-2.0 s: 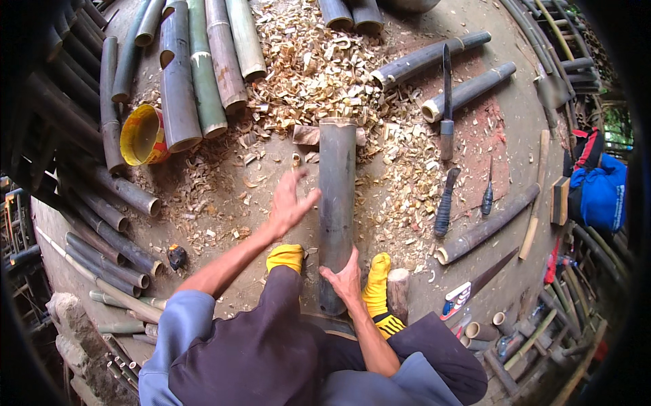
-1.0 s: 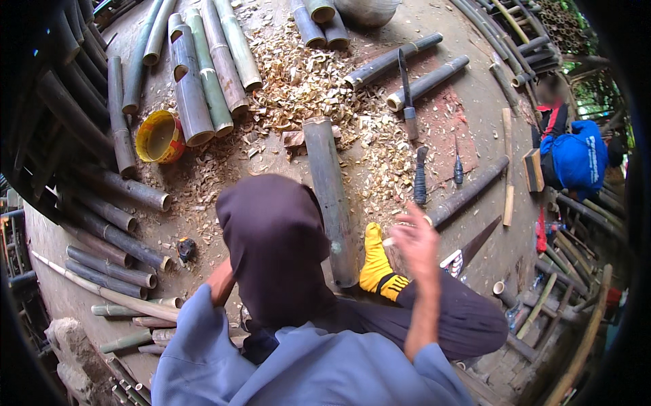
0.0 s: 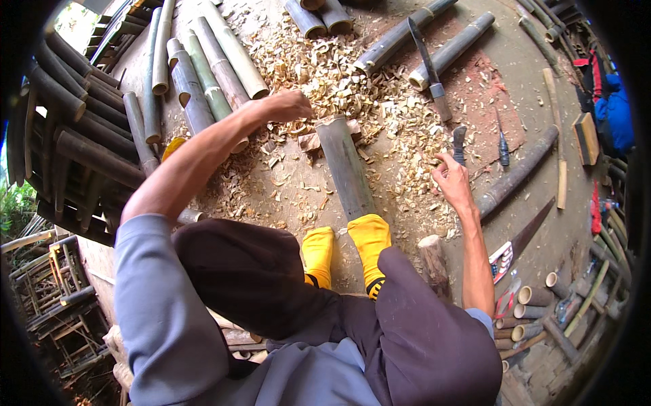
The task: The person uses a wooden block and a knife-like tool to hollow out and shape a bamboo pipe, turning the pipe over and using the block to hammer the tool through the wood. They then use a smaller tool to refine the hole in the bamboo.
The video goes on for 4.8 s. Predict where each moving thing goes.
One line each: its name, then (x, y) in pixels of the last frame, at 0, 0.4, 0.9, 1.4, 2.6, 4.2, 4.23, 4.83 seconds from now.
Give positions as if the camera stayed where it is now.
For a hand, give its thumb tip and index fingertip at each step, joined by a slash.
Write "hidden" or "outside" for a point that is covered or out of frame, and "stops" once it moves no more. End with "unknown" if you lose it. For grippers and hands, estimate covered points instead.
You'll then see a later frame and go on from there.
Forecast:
short grey bamboo pipe: (351, 185) (349, 178) (344, 164) (334, 159) stops
long machete knife: (430, 69) (430, 69) (435, 74) (374, 93) (372, 99) (343, 97) stops
pinkish-brown bamboo pole: (222, 69) (222, 69) (222, 69) (222, 69) (223, 75) (253, 133) (256, 131) (265, 113)
left hand: (310, 116)/(307, 116) (329, 124)/(326, 126) (336, 126)/(333, 130) (315, 116)/(305, 118) (264, 113)/(254, 117) (252, 210)/(210, 130) (256, 213)/(212, 131) (283, 204)/(220, 121)
right hand: (435, 171)/(435, 155) (441, 140)/(444, 127) (439, 105)/(448, 99) (397, 131)/(402, 121) (394, 135)/(402, 123) (345, 165)/(353, 137) stops

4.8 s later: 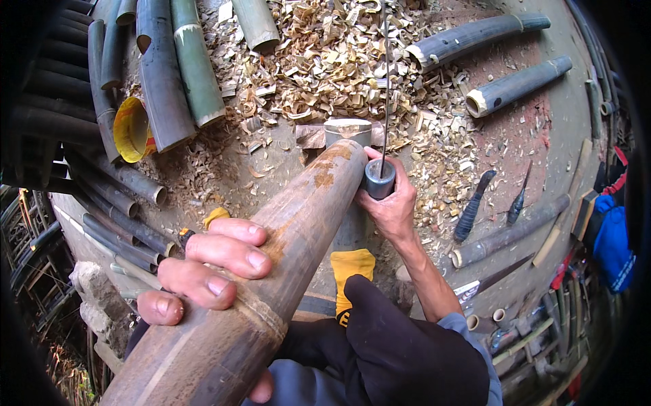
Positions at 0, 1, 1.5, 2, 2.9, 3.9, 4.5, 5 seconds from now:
long machete knife: (386, 117) (454, 167) (455, 174) (445, 181) (441, 170) (305, 101) (286, 128) (288, 131)
wooden block mallet: (405, 284) (405, 284) (405, 284) (405, 284) (405, 284) (407, 274) (432, 179) (410, 175)
pinkish-brown bamboo pole: (259, 289) (269, 367) (225, 348) (206, 80) (226, 60) (214, 61) stops
left hand: (287, 395)/(163, 313) (301, 384)/(185, 321) (256, 358)/(169, 203) (229, 58)/(205, 46) (260, 144)/(244, 113) (268, 145)/(264, 133) (249, 137)/(233, 137) (251, 139)/(241, 133)
right hand: (356, 189)/(374, 155) (495, 185)/(496, 173) (485, 212)/(490, 202) (440, 223)/(448, 224) (423, 214)/(433, 208) (392, 284)/(422, 268) (407, 225)/(451, 166) (398, 210)/(439, 146)

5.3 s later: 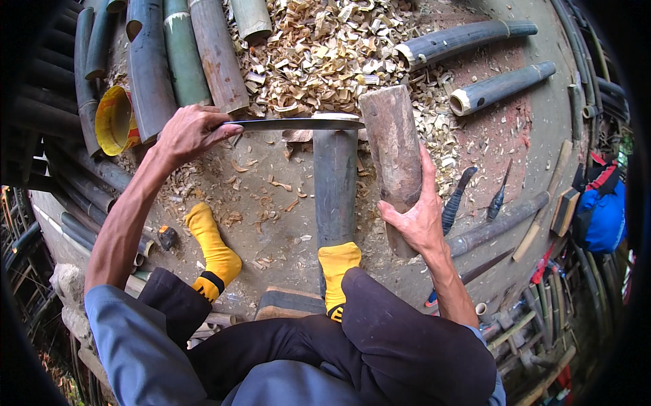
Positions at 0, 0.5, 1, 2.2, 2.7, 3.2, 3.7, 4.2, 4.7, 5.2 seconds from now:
long machete knife: (277, 124) (279, 124) (273, 124) (254, 134) (254, 134) (254, 134) (269, 126) (266, 131) (278, 143) (97, 160)
wooden block mallet: (396, 167) (405, 159) (398, 134) (401, 204) (394, 211) (394, 211) (427, 204) (398, 136) (416, 200) (408, 212)
pinkish-brown bamboo pole: (216, 49) (216, 49) (216, 49) (216, 49) (216, 49) (193, 8) outside stops
blue-grey bamboo pole with notches: (148, 61) (148, 61) (148, 61) (131, 55) (133, 12) (142, 20) stops
green bamboo pole: (184, 49) (184, 49) (184, 49) (184, 49) outside (177, 6) stops
left hand: (238, 131)/(228, 124) (240, 132)/(226, 127) (239, 129)/(224, 125) (143, 125)/(177, 116) (130, 61)/(159, 58) (249, 88)/(217, 73) (221, 154)/(222, 129) (216, 152)/(219, 137) (229, 163)/(228, 152) (90, 210)/(77, 201)
right hand: (384, 203)/(425, 140) (399, 204)/(439, 133) (407, 154)/(406, 79) (388, 229)/(416, 198) (383, 244)/(410, 215) (385, 241)/(412, 211) (411, 233)/(441, 189) (382, 197)/(405, 138) (400, 211)/(429, 187) (395, 227)/(422, 207)

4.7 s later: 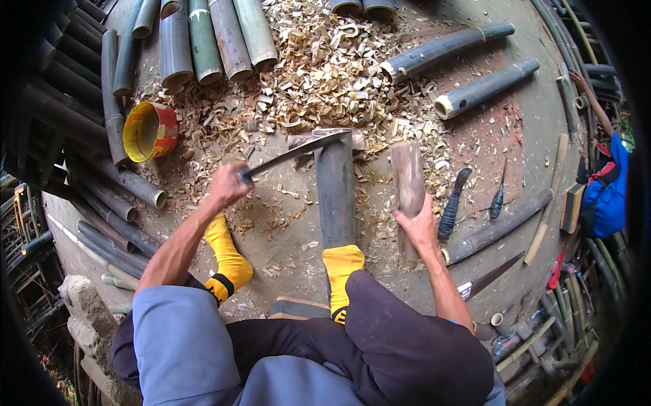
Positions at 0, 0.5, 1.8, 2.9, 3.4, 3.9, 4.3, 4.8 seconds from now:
long machete knife: (283, 158) (124, 163) (271, 190) (275, 177) (274, 170) (275, 167) (280, 165) (289, 211)
wooden block mallet: (410, 201) (407, 215) (380, 206) (335, 320) (334, 195) (293, 314) (318, 310) (403, 209)
left hand: (240, 176)/(240, 167) (113, 207)/(101, 197) (226, 192)/(223, 184) (230, 173)/(228, 167) (229, 167)/(229, 160) (230, 166)/(231, 159) (232, 168)/(232, 158) (241, 229)/(240, 211)
right hand: (395, 212)/(422, 189) (395, 232)/(420, 212) (369, 235)/(396, 204) (365, 250)/(350, 239) (367, 217)/(353, 197) (342, 265)/(324, 250) (357, 244)/(341, 231) (390, 246)/(416, 210)

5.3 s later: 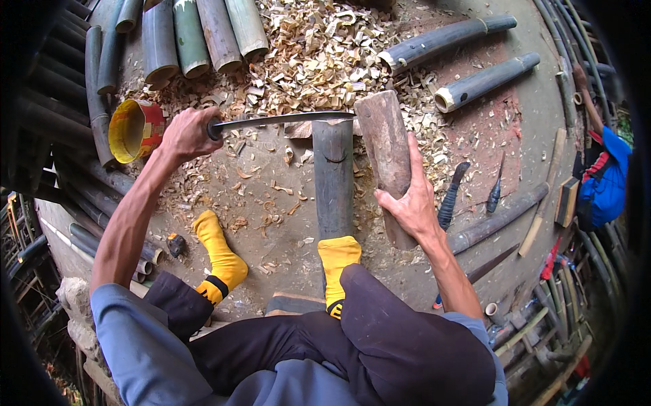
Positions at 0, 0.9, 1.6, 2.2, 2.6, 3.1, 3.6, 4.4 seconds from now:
long machete knife: (267, 120) (268, 127) (272, 125) (267, 134) (269, 138) (266, 143) (280, 237) (277, 171)
wooden block mallet: (390, 164) (421, 113) (366, 137) (359, 121) (343, 135) (379, 135) (422, 174) (390, 199)
small grey bamboo chip: hidden hidden hidden hidden hidden hidden (325, 159) (310, 61)
left hand: (216, 138)/(211, 127) (220, 138)/(216, 131) (225, 135)/(225, 129) (222, 144)/(224, 137) (223, 146)/(223, 139) (224, 164)/(226, 153) (240, 196)/(242, 197) (227, 173)/(226, 166)
right hand: (383, 195)/(416, 133) (391, 177)/(447, 99) (363, 150)/(375, 75) (366, 143)/(368, 64) (353, 164)/(352, 89) (380, 174)/(402, 103) (410, 188)/(429, 168) (378, 223)/(408, 192)

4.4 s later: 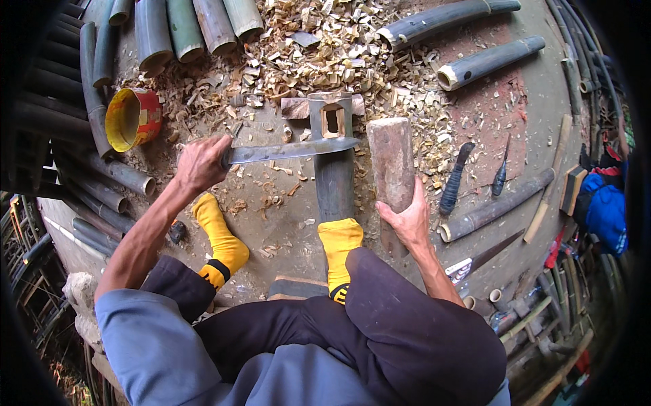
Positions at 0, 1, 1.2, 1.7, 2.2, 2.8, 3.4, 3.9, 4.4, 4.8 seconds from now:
long machete knife: (275, 151) (272, 143) (276, 137) (273, 138) (255, 94) (268, 105) stops
wooden block mallet: (393, 178) (318, 236) (354, 159) (341, 235) (419, 121) (391, 125) (387, 124) (387, 124) (368, 102) (364, 98)
left hand: (224, 155)/(222, 148) (217, 142)/(218, 133) (222, 137)/(223, 129) (222, 133)/(222, 127) (215, 123)/(215, 113) (220, 121)/(214, 113) (220, 122)/(213, 115) (219, 125)/(217, 115) (217, 120)/(216, 114) (217, 118)/(217, 115)
right hand: (380, 203)/(411, 170) (366, 234)/(346, 205) (379, 170)/(369, 138) (371, 194)/(361, 176) (406, 152)/(450, 90) (386, 151)/(412, 86) (385, 150)/(409, 87) (384, 151)/(408, 88) (370, 132)/(375, 61) (367, 123)/(363, 48)

